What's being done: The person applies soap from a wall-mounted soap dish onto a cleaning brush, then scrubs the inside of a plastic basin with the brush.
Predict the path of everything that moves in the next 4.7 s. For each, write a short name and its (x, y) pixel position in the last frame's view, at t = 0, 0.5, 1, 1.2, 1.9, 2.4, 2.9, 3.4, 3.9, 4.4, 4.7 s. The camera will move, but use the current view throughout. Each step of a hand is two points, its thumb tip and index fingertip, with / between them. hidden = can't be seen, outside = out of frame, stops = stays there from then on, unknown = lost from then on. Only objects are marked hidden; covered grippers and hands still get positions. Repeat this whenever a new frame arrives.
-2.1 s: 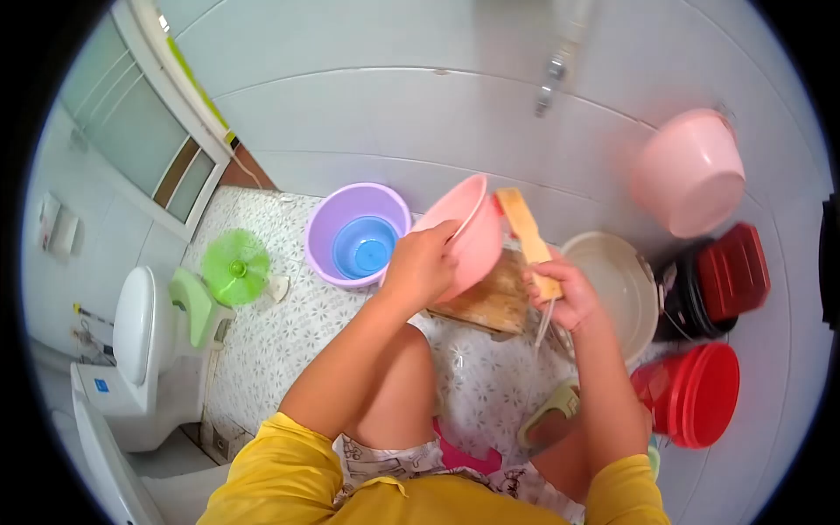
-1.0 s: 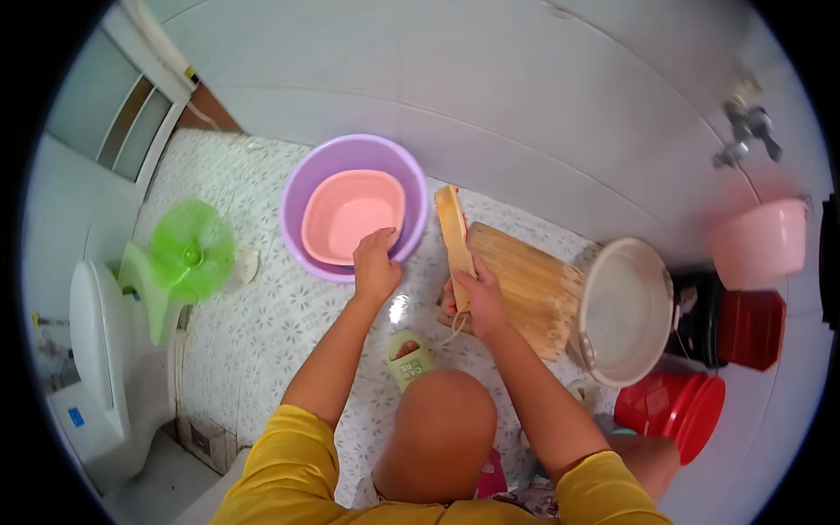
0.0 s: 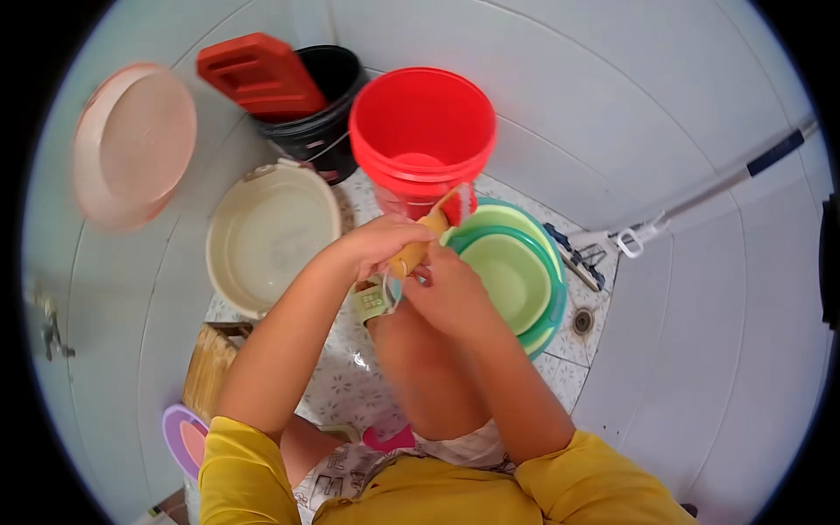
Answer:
wooden scrub brush with red bristles: (428, 231) (466, 254) (467, 246) (452, 228) (181, 423) (190, 468) (198, 411) (172, 414) (153, 388) (162, 393) (163, 390)
light green square plastic basin: (507, 281) (501, 283) (511, 279) (482, 275) (189, 361) (191, 391) stops
left hand: (431, 236)/(434, 247) (464, 260)/(454, 266) (462, 253)/(457, 258) (443, 238)/(443, 240) (190, 439)/(195, 424) (200, 476)/(201, 466) (226, 429)/(222, 417) (191, 428)/(195, 418) (174, 414)/(171, 395) (185, 426)/(185, 411) (204, 433)/(202, 426)
right hand: (411, 279)/(423, 245) (455, 324)/(466, 308) (485, 300)/(483, 300) (500, 276)/(502, 276) (202, 370)/(193, 364) (228, 424)/(225, 422) (209, 427)/(216, 420) (183, 421)/(192, 419) (157, 404)/(165, 398) (172, 404)/(171, 396) (179, 410)/(175, 397)

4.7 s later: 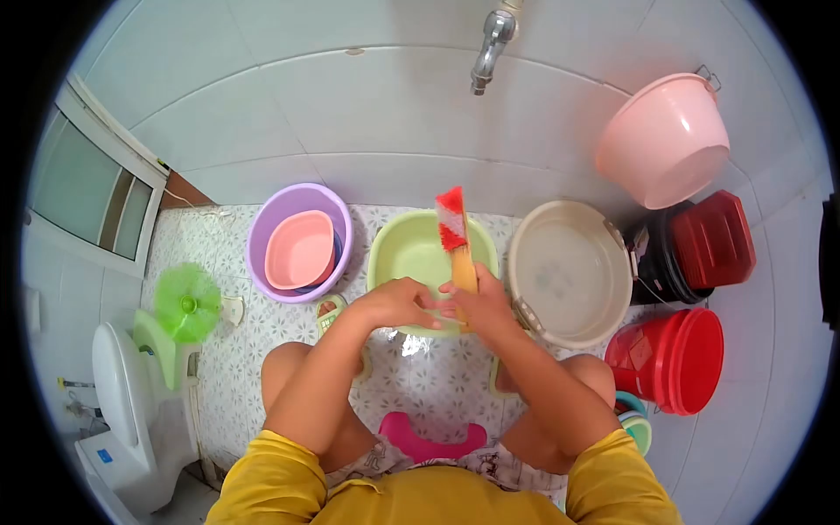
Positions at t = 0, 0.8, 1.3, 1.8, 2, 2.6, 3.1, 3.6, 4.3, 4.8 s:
wooden scrub brush with red bristles: (459, 253) (442, 257) (439, 256) (443, 255) (446, 254) (443, 232) (431, 165) outside outside outside
left hand: (430, 325)/(424, 311) (424, 286)/(425, 271) (420, 277)/(420, 265) (423, 254)/(423, 236) (431, 252)/(427, 236) (410, 262)/(413, 238) (384, 210)/(387, 173) outside outside outside
right hand: (451, 289)/(453, 270) (441, 284)/(432, 268) (438, 286)/(431, 267) (441, 292)/(431, 271) (441, 290)/(432, 268) (461, 286)/(459, 244) (450, 259)/(456, 181) outside outside outside

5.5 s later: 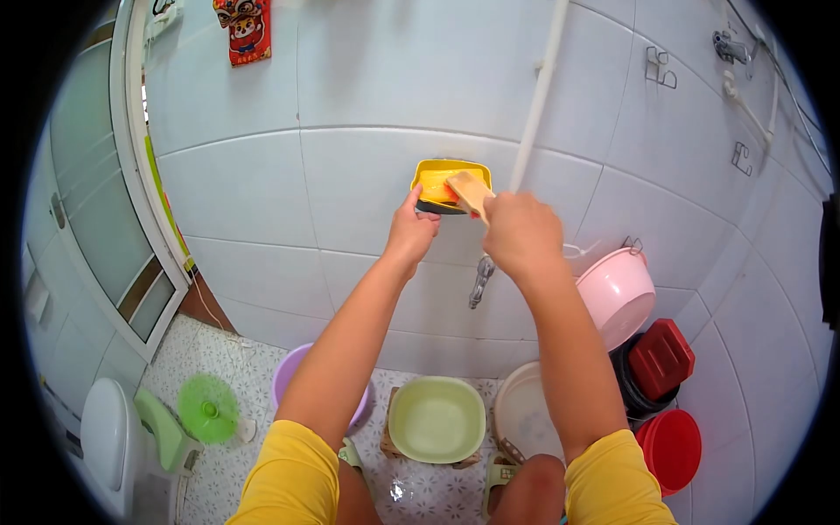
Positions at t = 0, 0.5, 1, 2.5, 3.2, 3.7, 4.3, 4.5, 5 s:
wooden scrub brush with red bristles: (475, 198) (493, 251) (484, 355) (422, 444) (420, 460) (416, 455) (422, 453) (409, 445) (401, 445)
left hand: (432, 232)/(418, 188) (438, 247)/(417, 199) (415, 380)/(412, 378) (426, 445)/(427, 443) (425, 460)/(425, 462) (415, 457)/(417, 464) (418, 460)/(416, 470) (404, 453)/(401, 463) (399, 455)/(388, 460)
right hand: (499, 232)/(498, 221) (519, 268)/(492, 264) (511, 370)/(482, 367) (468, 416)/(473, 409) (476, 428)/(477, 414) (472, 430)/(480, 418) (459, 448)/(461, 447) stops

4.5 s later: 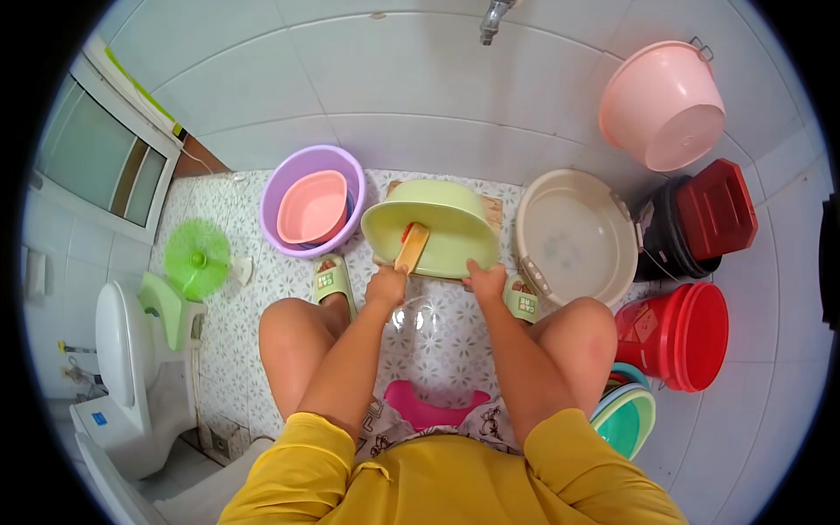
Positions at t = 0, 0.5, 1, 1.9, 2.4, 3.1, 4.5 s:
wooden scrub brush with red bristles: (408, 256) (397, 256) (421, 264) (433, 92) outside outside (392, 193)
light green square plastic basin: (432, 230) (427, 228) (425, 221) (476, 159) (476, 159) (476, 159) (453, 199)
left hand: (402, 267)/(398, 282) (393, 270)/(381, 277) (413, 288)/(408, 275) (433, 109)/(440, 106) outside outside (382, 186)/(402, 209)
right hand: (468, 260)/(472, 261) (464, 260)/(470, 259) (462, 259)/(463, 257) (440, 259)/(434, 289) (451, 3)/(454, 15) (425, 56)/(429, 64) (488, 227)/(484, 242)

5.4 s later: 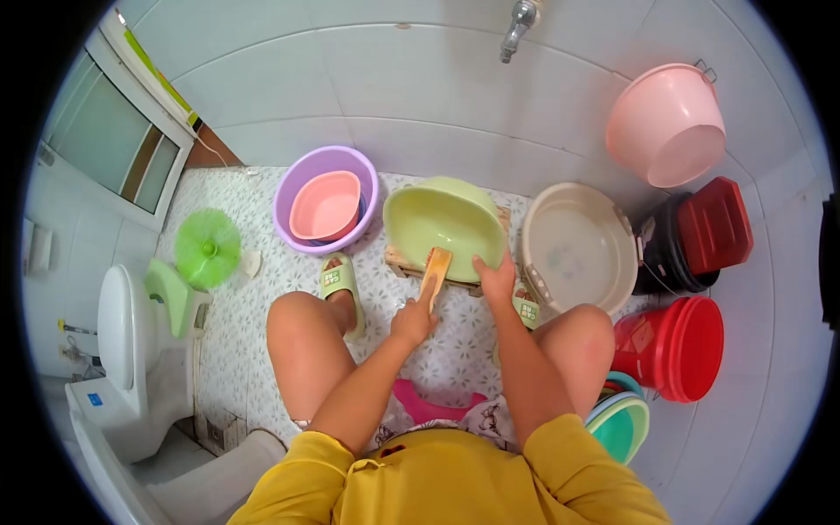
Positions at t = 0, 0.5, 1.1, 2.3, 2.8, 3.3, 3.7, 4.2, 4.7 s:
wooden scrub brush with red bristles: (432, 282) (442, 269) (414, 265) (411, 270) (427, 273) (430, 272) (439, 273) (421, 252) (411, 243)
left hand: (434, 320)/(431, 276) (443, 304)/(443, 267) (414, 297)/(414, 265) (415, 296)/(414, 268) (429, 299)/(431, 271) (433, 302)/(433, 271) (436, 298)/(437, 267) (428, 276)/(425, 250) (416, 267)/(415, 242)
right hand: (478, 260)/(502, 237) (473, 262)/(480, 258) (468, 264)/(470, 261) (467, 261)/(471, 257) (467, 262)/(471, 256) (467, 260)/(469, 255) (465, 260)/(467, 252) stops

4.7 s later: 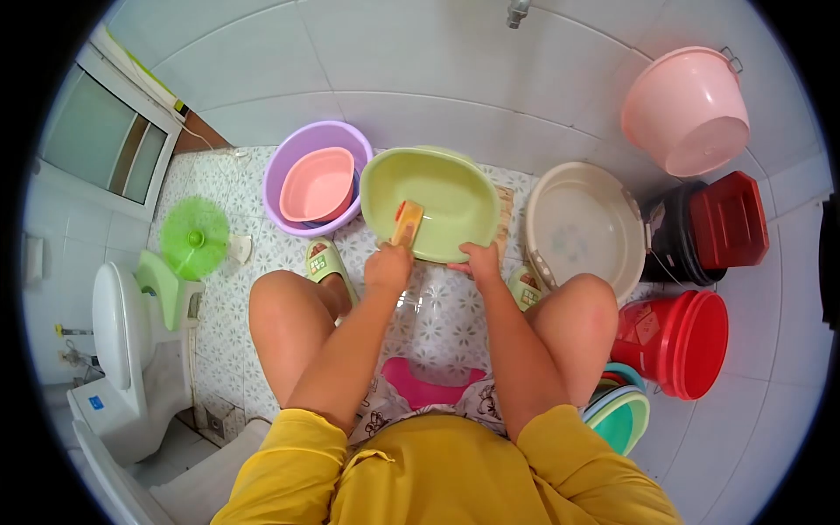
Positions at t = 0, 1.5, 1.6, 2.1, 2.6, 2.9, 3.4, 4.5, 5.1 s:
wooden scrub brush with red bristles: (406, 228) (425, 243) (403, 236) (440, 255) (415, 270) (428, 281) (418, 276) (399, 254) (408, 253)
left hand: (411, 255)/(409, 227) (429, 272)/(429, 241) (410, 265)/(405, 232) (447, 279)/(442, 250) (417, 291)/(421, 259) (438, 297)/(430, 253) (426, 289)/(414, 244) (397, 277)/(401, 242) (404, 284)/(411, 241)
right hand: (461, 243)/(463, 235) (468, 231)/(457, 236) (466, 229)/(455, 234) (467, 231)/(462, 236) (462, 227)/(461, 234) (463, 228)/(464, 231) (461, 225)/(459, 228) (460, 231)/(463, 229) (460, 233)/(464, 230)

